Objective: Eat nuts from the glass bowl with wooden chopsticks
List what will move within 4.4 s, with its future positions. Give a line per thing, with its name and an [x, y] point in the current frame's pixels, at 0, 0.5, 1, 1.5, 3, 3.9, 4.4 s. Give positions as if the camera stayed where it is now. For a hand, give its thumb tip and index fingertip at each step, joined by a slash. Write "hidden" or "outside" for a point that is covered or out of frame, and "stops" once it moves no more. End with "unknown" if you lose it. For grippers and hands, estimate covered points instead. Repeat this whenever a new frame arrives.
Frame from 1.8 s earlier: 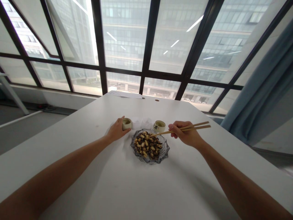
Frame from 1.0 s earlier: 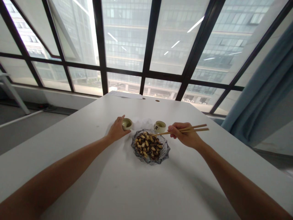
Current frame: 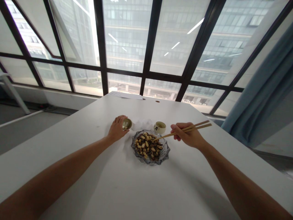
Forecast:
pair of wooden chopsticks: [183, 131] [183, 131] [185, 128] [187, 126] [178, 131] [179, 131] [174, 137]
left hand: [128, 129]/[128, 118] [129, 129]/[125, 118] [142, 123]/[141, 112] [146, 126]/[153, 116] [131, 128]/[133, 122] stops
right hand: [170, 126]/[171, 135] [170, 126]/[171, 135] [175, 122]/[173, 131] [177, 120]/[176, 129] [172, 122]/[168, 132] [170, 123]/[168, 133] [164, 133]/[168, 144]

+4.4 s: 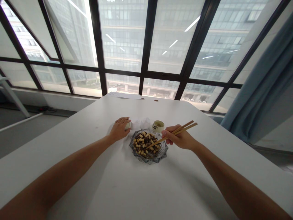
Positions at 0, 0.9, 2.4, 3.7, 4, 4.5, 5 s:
pair of wooden chopsticks: [171, 136] [172, 137] [177, 128] [179, 128] [176, 129] [178, 124] [183, 123]
green ceramic teacup: [127, 125] [127, 125] [125, 123] [127, 125] [127, 125] [124, 123] [121, 123]
left hand: [129, 128]/[131, 122] [129, 129]/[131, 122] [129, 126]/[124, 116] [129, 129]/[131, 119] [130, 129]/[130, 118] [128, 126]/[123, 115] [146, 123]/[143, 114]
right hand: [161, 132]/[165, 142] [161, 134]/[164, 143] [168, 121]/[168, 130] [169, 120]/[168, 130] [167, 122]/[167, 131] [174, 114]/[171, 125] [177, 114]/[173, 124]

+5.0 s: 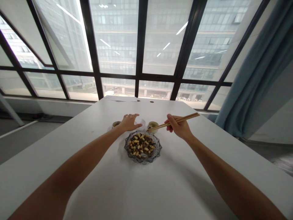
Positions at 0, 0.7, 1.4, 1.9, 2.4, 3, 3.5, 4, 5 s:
pair of wooden chopsticks: [174, 122] [175, 127] [173, 125] [166, 129] [172, 129] [167, 127] [166, 132] [167, 130] [172, 145]
left hand: [141, 125]/[138, 115] [143, 127]/[147, 116] [144, 126]/[143, 116] [140, 128]/[139, 119] [132, 127]/[132, 122] [120, 127]/[116, 120] [121, 128]/[117, 121] stops
right hand: [167, 114]/[165, 124] [168, 121]/[164, 125] [165, 118]/[162, 127] [157, 124]/[159, 132] [162, 120]/[164, 134] [162, 119]/[160, 129] [155, 126]/[158, 136] [157, 125]/[160, 134] [175, 134]/[170, 143]

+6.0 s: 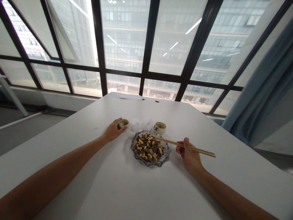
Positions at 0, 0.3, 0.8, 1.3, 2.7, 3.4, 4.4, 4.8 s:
pair of wooden chopsticks: [184, 146] [185, 150] [185, 154] [184, 163] [183, 158] [183, 155] [185, 155] [187, 143]
right hand: [185, 138]/[178, 143] [181, 143]/[175, 146] [177, 146]/[174, 150] [170, 153]/[172, 159] [171, 149]/[171, 156] [170, 147]/[173, 156] [174, 149]/[171, 152] [185, 134]/[177, 141]

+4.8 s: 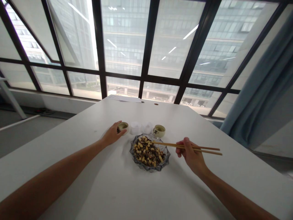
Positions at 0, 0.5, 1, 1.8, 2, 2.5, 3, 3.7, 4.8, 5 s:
pair of wooden chopsticks: [186, 147] [185, 167] [184, 167] [184, 150] [184, 149] [184, 152] [184, 150] [181, 156] [197, 143] [193, 146]
left hand: [126, 129]/[123, 121] [126, 130]/[123, 121] [128, 135]/[125, 123] [134, 129]/[133, 118] [136, 130]/[137, 120] [135, 131]/[137, 119] [149, 129]/[148, 119] [145, 130]/[152, 121] [157, 130]/[156, 119] [160, 135]/[161, 121]
right hand: [185, 137]/[176, 145] [176, 166]/[172, 161] [176, 167]/[170, 161] [185, 142]/[176, 146] [185, 142]/[176, 146] [182, 143]/[174, 147] [185, 141]/[175, 146] [172, 149]/[168, 152] [192, 134]/[184, 138] [187, 138]/[182, 141]

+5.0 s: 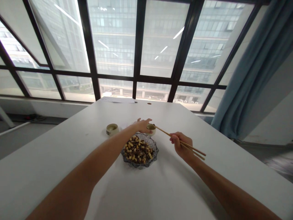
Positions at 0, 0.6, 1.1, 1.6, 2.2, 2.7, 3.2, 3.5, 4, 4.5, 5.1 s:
pair of wooden chopsticks: [179, 141] [173, 139] [170, 145] [168, 135] [166, 137] [162, 140] [162, 143] [163, 141] [158, 146] [155, 149] [157, 146]
left hand: [152, 133]/[152, 120] [151, 135]/[156, 121] [150, 130]/[150, 120] [121, 129]/[119, 123] [120, 129]/[117, 122] [120, 129]/[115, 122] [120, 129]/[116, 122] [120, 129]/[116, 121] [121, 130]/[113, 119] [122, 131]/[116, 122] [121, 130]/[117, 124]
right hand: [173, 134]/[169, 137] [165, 135]/[164, 138] [164, 133]/[164, 147] [163, 127]/[159, 138] [160, 128]/[158, 138] [152, 135]/[154, 144] [149, 140]/[153, 148] [152, 136]/[153, 143] [149, 141]/[149, 147] [145, 146]/[146, 151] [147, 142]/[148, 149]

